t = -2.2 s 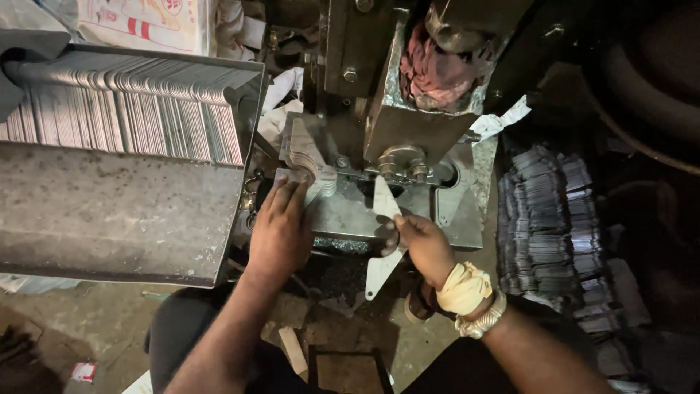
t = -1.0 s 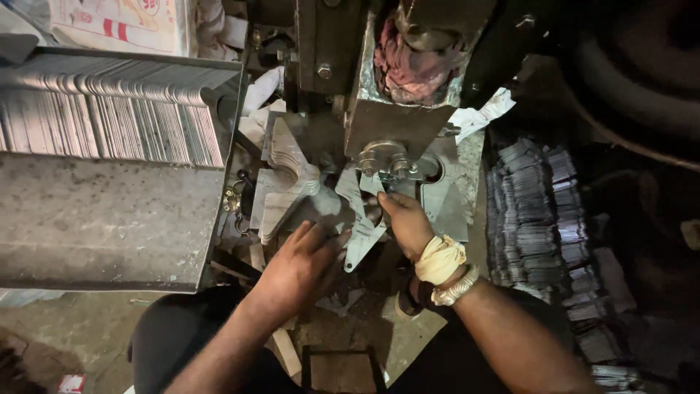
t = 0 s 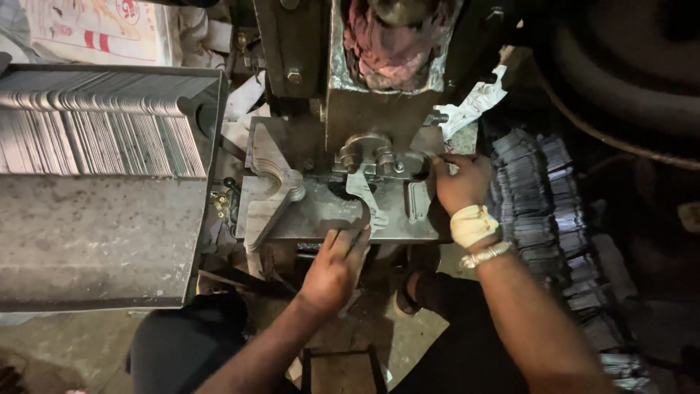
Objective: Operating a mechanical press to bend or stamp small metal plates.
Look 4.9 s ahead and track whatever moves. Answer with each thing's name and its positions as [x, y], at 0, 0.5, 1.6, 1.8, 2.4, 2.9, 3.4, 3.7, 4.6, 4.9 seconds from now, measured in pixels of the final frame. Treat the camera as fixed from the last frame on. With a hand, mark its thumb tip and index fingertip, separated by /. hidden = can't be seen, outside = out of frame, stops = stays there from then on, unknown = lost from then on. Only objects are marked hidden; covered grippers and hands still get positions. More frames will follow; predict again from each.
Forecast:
V-shaped metal plate: [374, 216] [372, 218] [371, 215] [372, 217] [436, 181] [439, 178] [439, 178] [439, 178] [439, 178] hidden
V-shaped metal plate: [287, 184] [287, 184] [325, 191] [366, 228] [373, 217] [376, 215] [357, 249] [368, 215] [393, 227] [450, 186]
V-shaped metal plate: hidden hidden hidden [287, 182] [287, 182] [287, 182] [287, 182] [287, 182] [367, 222] [372, 217]
left hand: [359, 257]/[367, 226] [360, 260]/[366, 235] [300, 238]/[304, 214] [330, 266]/[343, 241] [352, 265]/[362, 237] [361, 257]/[366, 227] [320, 262]/[323, 225] [278, 217]/[267, 186] [345, 259]/[355, 233] [355, 254]/[361, 230]
right hand: [440, 160]/[450, 154] [381, 245]/[365, 218] [374, 193]/[365, 204] [373, 200]/[370, 209] [447, 166]/[451, 165] [408, 216]/[399, 196] [376, 258]/[365, 242] [370, 204]/[361, 211] [397, 210]/[394, 211] [453, 177]/[455, 178]

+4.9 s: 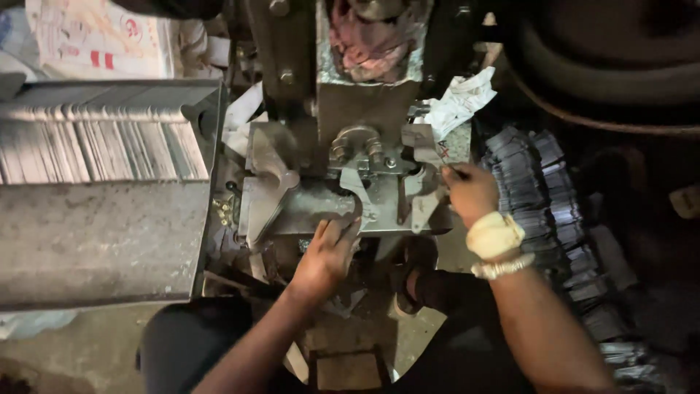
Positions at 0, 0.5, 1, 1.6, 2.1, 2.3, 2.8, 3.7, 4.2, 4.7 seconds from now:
V-shaped metal plate: [441, 178] [431, 169] [425, 163] [425, 163] [425, 163] [425, 163] hidden hidden hidden hidden
V-shaped metal plate: [366, 211] [366, 212] [351, 218] [359, 208] [359, 213] [384, 220] [425, 164] stops
V-shaped metal plate: [283, 182] [283, 182] [283, 182] [281, 180] [343, 218] [356, 218] [362, 205] [351, 256] [364, 213] [366, 212]
V-shaped metal plate: hidden hidden hidden hidden [278, 182] [278, 182] [278, 182] [278, 182] [278, 182] [346, 219]
left hand: [353, 248]/[358, 225] [356, 247]/[356, 221] [344, 257]/[343, 235] [270, 219]/[261, 191] [311, 251]/[317, 229] [332, 259]/[342, 230] [352, 242]/[354, 216] [339, 266]/[340, 240] [270, 216]/[263, 193] [317, 252]/[321, 234]
right hand: [443, 170]/[445, 171] [430, 157]/[438, 153] [362, 242]/[344, 221] [358, 190]/[352, 200] [361, 191]/[354, 197] [387, 203]/[387, 205] [429, 151]/[434, 150] [370, 254]/[359, 237] [357, 192]/[350, 201] [365, 193]/[362, 201]

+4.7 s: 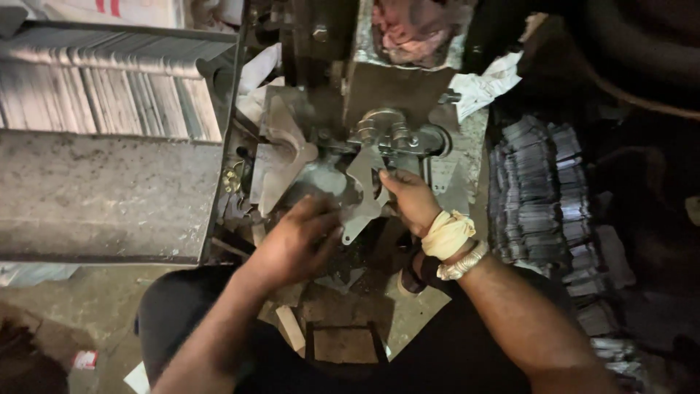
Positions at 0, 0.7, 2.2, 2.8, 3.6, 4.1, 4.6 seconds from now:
V-shaped metal plate: [382, 194] [448, 152] [451, 145] [451, 145] hidden hidden hidden
V-shaped metal plate: [367, 199] [383, 193] [379, 192] [392, 199] [450, 146] [449, 152] [449, 152]
V-shaped metal plate: [303, 153] [303, 153] [303, 153] [372, 195] [382, 187] [372, 193] [376, 191]
left hand: [335, 231]/[340, 213] [367, 232]/[374, 207] [282, 195]/[278, 165] [339, 237]/[362, 214] [368, 228]/[372, 201] [365, 233]/[366, 212] [283, 189]/[275, 166]
right hand: [383, 174]/[379, 182] [458, 138]/[461, 138] [378, 169]/[369, 180] [396, 183]/[395, 187] [455, 139]/[459, 131] [375, 219]/[365, 191] [377, 175]/[368, 184]

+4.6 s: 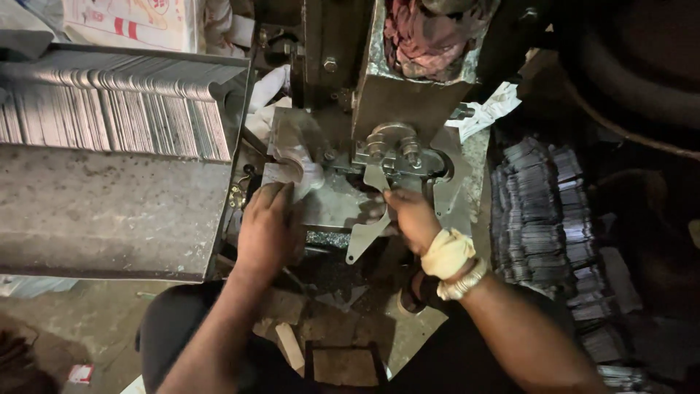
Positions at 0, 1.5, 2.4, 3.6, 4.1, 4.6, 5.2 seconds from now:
V-shaped metal plate: [385, 211] [458, 172] [464, 176] [464, 176] hidden hidden hidden
V-shaped metal plate: [308, 174] [394, 208] [376, 220] [437, 223] hidden hidden [469, 177]
V-shaped metal plate: hidden [312, 176] [312, 176] [390, 213] hidden hidden [405, 220]
left hand: [296, 206]/[288, 183] [374, 248]/[384, 219] [322, 215]/[318, 192] [372, 246]/[380, 222] [396, 257]/[414, 236] [415, 244]/[418, 214] [304, 212]/[294, 187]
right hand: [387, 195]/[377, 204] [465, 159]/[469, 156] [388, 236]/[383, 232] [442, 213]/[439, 210] [446, 141]/[451, 144] [422, 205]/[415, 186] [405, 201]/[393, 211]

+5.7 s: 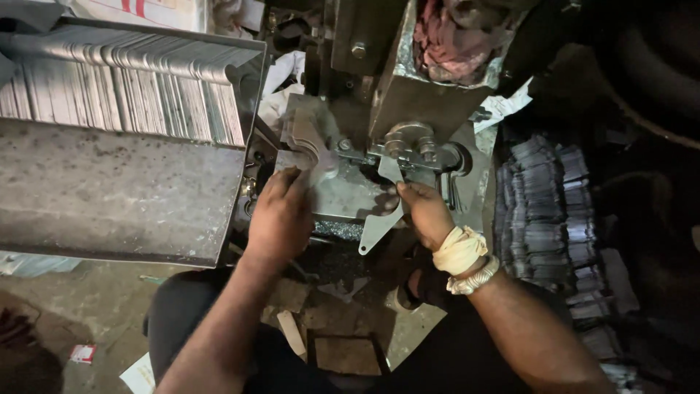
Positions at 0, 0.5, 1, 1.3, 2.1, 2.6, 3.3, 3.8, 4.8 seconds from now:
V-shaped metal plate: [399, 204] [423, 219] [471, 162] [475, 161] [475, 161] [475, 161] [475, 161] [475, 161] hidden
V-shaped metal plate: [322, 162] [393, 203] [402, 196] [404, 196] [404, 211] [399, 198] [434, 238] [521, 270] [480, 167]
V-shaped metal plate: hidden [323, 159] [323, 159] [323, 159] [323, 159] [323, 159] [323, 159] [323, 159] [409, 208]
left hand: [308, 196]/[307, 170] [366, 240]/[376, 213] [388, 230]/[392, 206] [386, 233]/[391, 204] [314, 191]/[307, 164] [308, 194]/[313, 162] [307, 191]/[312, 170] [308, 187]/[308, 164] [387, 254]/[401, 224]
right hand: [400, 184]/[391, 192] [427, 200]/[427, 199] [477, 148]/[483, 142] [466, 163]/[467, 150] [407, 191]/[397, 199] [400, 179]/[390, 187] [440, 241]/[435, 240] [536, 270]/[524, 265] [481, 159]/[484, 150]

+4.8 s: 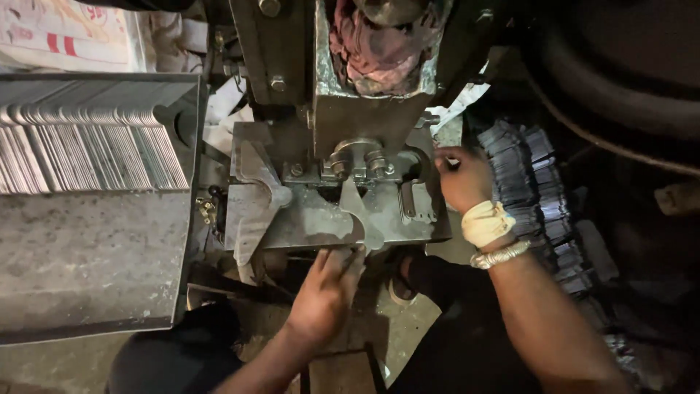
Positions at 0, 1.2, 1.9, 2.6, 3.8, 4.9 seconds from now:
V-shaped metal plate: [367, 230] [357, 219] [361, 219] [370, 227] [435, 175] [435, 175]
V-shaped metal plate: [275, 198] [275, 198] [275, 198] [352, 229] [359, 222] [363, 217]
left hand: [353, 280]/[362, 249] [349, 269]/[352, 244] [264, 243]/[257, 213] [335, 272]/[343, 245] [351, 265]/[353, 239] [273, 236]/[271, 210]
right hand: [435, 164]/[437, 154] [362, 251]/[346, 220] [358, 200]/[352, 209] [375, 215]/[370, 214] [366, 250]/[350, 220] [360, 198]/[352, 208]

